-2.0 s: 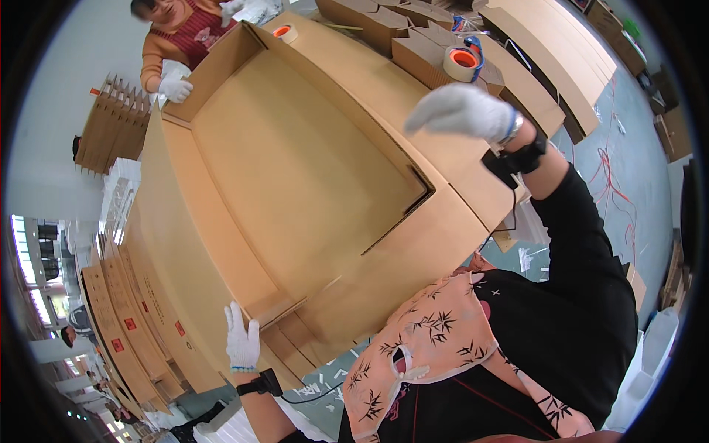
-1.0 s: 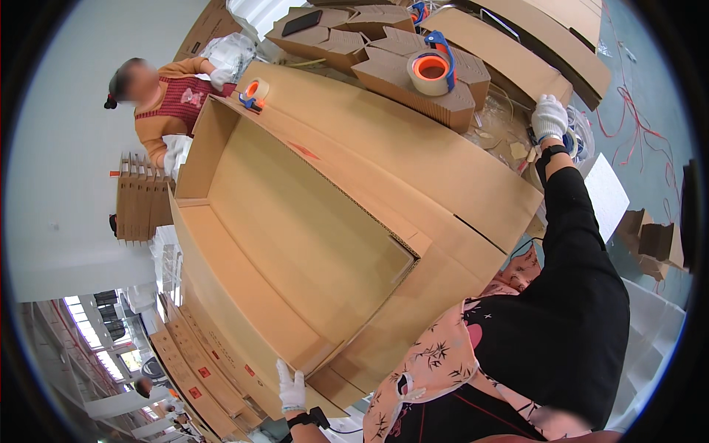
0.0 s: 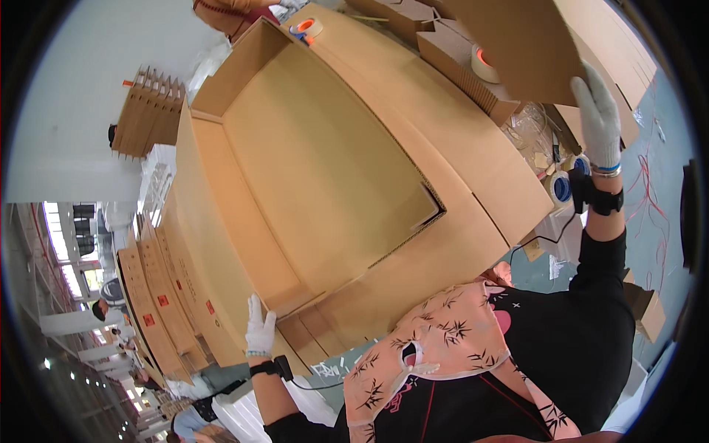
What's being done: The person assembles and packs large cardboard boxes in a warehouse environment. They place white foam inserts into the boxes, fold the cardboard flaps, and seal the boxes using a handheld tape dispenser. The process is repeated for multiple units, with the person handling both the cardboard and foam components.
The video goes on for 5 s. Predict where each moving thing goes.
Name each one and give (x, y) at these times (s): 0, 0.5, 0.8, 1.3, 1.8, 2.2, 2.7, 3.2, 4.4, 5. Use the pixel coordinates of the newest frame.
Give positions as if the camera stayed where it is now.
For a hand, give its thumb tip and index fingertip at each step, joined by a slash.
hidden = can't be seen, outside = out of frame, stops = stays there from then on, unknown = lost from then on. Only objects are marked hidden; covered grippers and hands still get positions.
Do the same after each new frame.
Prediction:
short cardboard strip: (515, 39) (332, 269) (355, 260) stops
white foam corner piece: hidden hidden hidden outside outside hidden hidden (575, 416) (250, 298) (281, 294)
white foam corner piece: hidden hidden hidden outside outside outside hidden (566, 432) (260, 294) (284, 287)
left hand: (271, 313)/(253, 294) (275, 311)/(259, 295) (295, 307)/(289, 294) (305, 285)/(291, 276) (309, 287)/(289, 280) (302, 271)/(291, 264) (298, 257)/(288, 250) (291, 289)/(278, 280) (280, 321)/(277, 315) (281, 301)/(256, 286)
right hand: (574, 85)/(571, 60) (406, 214)/(383, 218) (421, 213)/(406, 211) (474, 287)/(477, 273) (576, 427)/(585, 427) unknown

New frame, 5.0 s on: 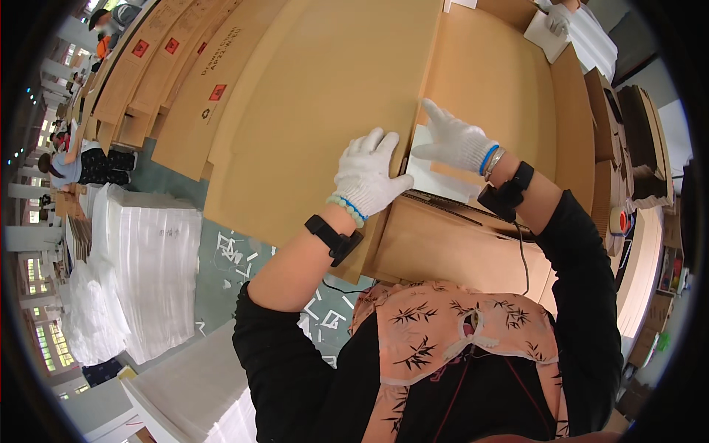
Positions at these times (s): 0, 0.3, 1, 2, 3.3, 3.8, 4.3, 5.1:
white foam corner piece: (445, 177) (463, 157) (562, 221) (574, 226) stops
small white foam block: (565, 353) (565, 353) (565, 353) (565, 354) (516, 207) stops
left hand: (407, 180)/(389, 137) (406, 182)/(392, 136) (374, 204)/(379, 165) (340, 213)/(350, 176) (353, 225)/(354, 183) (356, 238)/(355, 200) (456, 291)/(459, 259) (460, 296)/(462, 246)
right hand: (425, 149)/(429, 104) (478, 136)/(476, 109) (567, 239)/(580, 223) (542, 354)/(551, 372) (541, 226)/(545, 207) (539, 259)/(555, 239) (567, 363)/(576, 359) (594, 321)/(601, 319)

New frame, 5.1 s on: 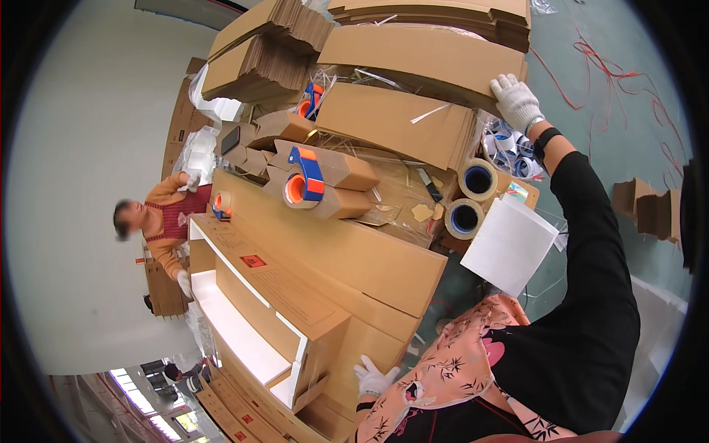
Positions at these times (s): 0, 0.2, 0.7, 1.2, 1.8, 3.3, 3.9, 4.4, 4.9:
long cardboard strip: (421, 50) (416, 55) (458, 40) (310, 327) (283, 437) (295, 374) (288, 385) stops
left hand: (399, 369)/(360, 358) (400, 368)/(361, 358) (388, 371)/(361, 356) (329, 391)/(331, 371) (272, 438)/(269, 427) (295, 378)/(285, 374) (309, 404)/(294, 405) outside outside
right hand: (502, 103)/(497, 84) (502, 102)/(494, 89) (608, 106)/(601, 90) (583, 347)/(570, 323) (314, 432)/(309, 392) (309, 334)/(316, 326) (301, 325)/(301, 319) (317, 367)/(304, 368) (351, 416)/(339, 420)

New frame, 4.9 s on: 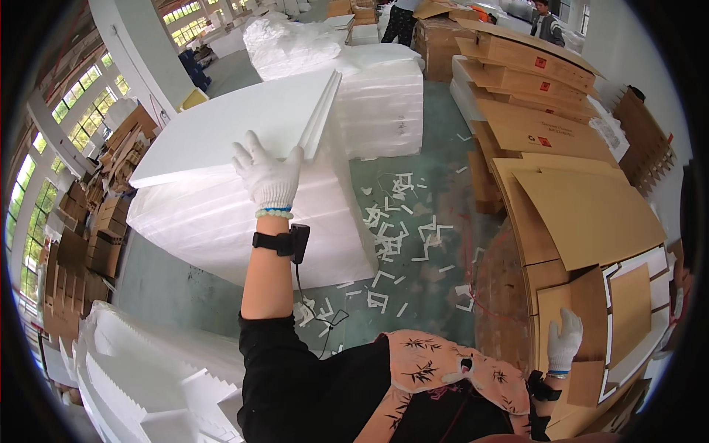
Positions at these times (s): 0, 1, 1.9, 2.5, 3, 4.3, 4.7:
large white foam sheet: (233, 127) (231, 142) (209, 120) (487, 141) (617, 235) hidden (645, 312)
left hand: (295, 151)/(246, 136) (210, 208)/(179, 205) (139, 203)/(149, 210) (456, 244)/(466, 231) (584, 266)/(585, 260) (584, 318)/(583, 311) (587, 322)/(585, 317)
right hand: (556, 326)/(566, 312) (548, 313)/(555, 299) (548, 314)/(555, 298) (546, 235)/(552, 209) (624, 348)/(623, 342) (602, 415)/(615, 412) (596, 377)/(609, 365)

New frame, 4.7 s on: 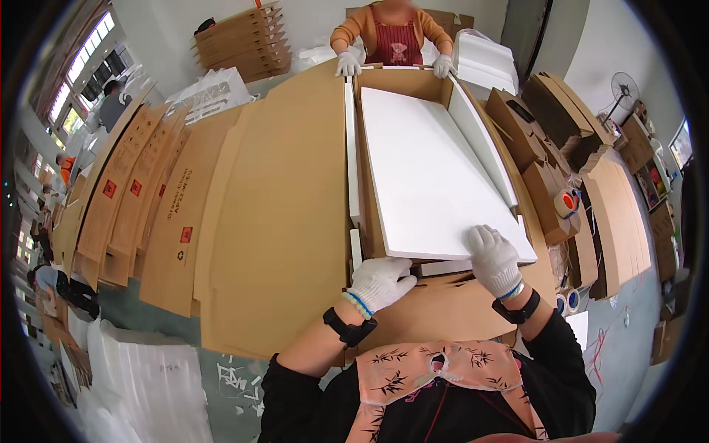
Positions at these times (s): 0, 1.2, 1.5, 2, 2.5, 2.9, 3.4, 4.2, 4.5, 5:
large cardboard box: (421, 183) (421, 183) (421, 183) (421, 183) (422, 176) (89, 160) stops
large white foam sheet: (432, 177) (424, 167) (414, 175) (420, 184) hidden hidden hidden hidden hidden hidden
left hand: (413, 277)/(405, 270) (314, 357)/(310, 330) (293, 413)/(285, 396) (281, 359)/(272, 358) (263, 340)/(264, 341) (279, 345)/(268, 332) (273, 339)/(274, 335) (278, 348)/(272, 337) (269, 343)/(263, 338) (232, 325)/(234, 320)
right hand: (481, 251)/(473, 232) (480, 256)/(474, 259) (465, 246)/(458, 245) (488, 293)/(483, 284) (482, 348)/(481, 340) (456, 350)/(454, 342) (368, 355)/(365, 338) (362, 348)/(356, 339) (357, 304)/(365, 302) (367, 298)/(372, 295)

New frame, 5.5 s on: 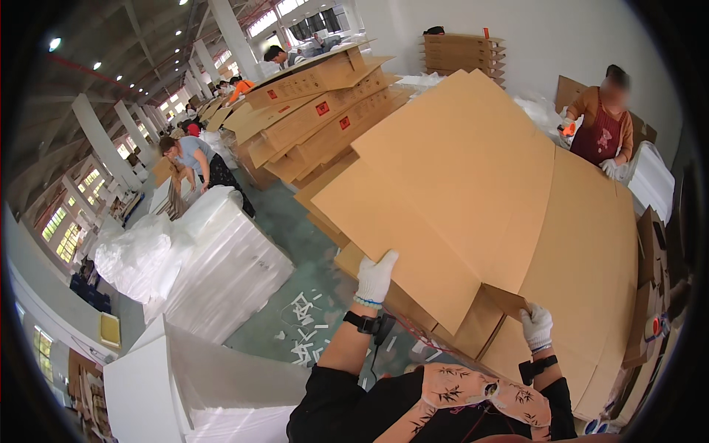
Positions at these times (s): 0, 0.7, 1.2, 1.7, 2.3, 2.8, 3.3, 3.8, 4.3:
large cardboard box: (504, 210) (593, 208) (590, 258) (583, 266) (580, 272) (587, 274) (577, 268) stops
blue and orange tape dispenser: (655, 327) (655, 327) (655, 327) (655, 327) (655, 327) (655, 327) (655, 327) (655, 327) (656, 305)
left hand: (394, 253)/(392, 248) (583, 332)/(593, 288) (571, 392)/(600, 363) (544, 292)/(517, 290) (543, 287)/(525, 301) (543, 286)/(527, 300) (533, 279)/(521, 262) (537, 277)/(551, 253) (535, 279)/(549, 255)
right hand: (522, 312)/(525, 308) (541, 322)/(541, 321) (548, 329)/(548, 328) (571, 346)/(572, 346) (606, 364)/(607, 368) (620, 361)/(632, 346) (605, 340)/(611, 331) (644, 340)/(643, 345) (649, 314)/(647, 317)

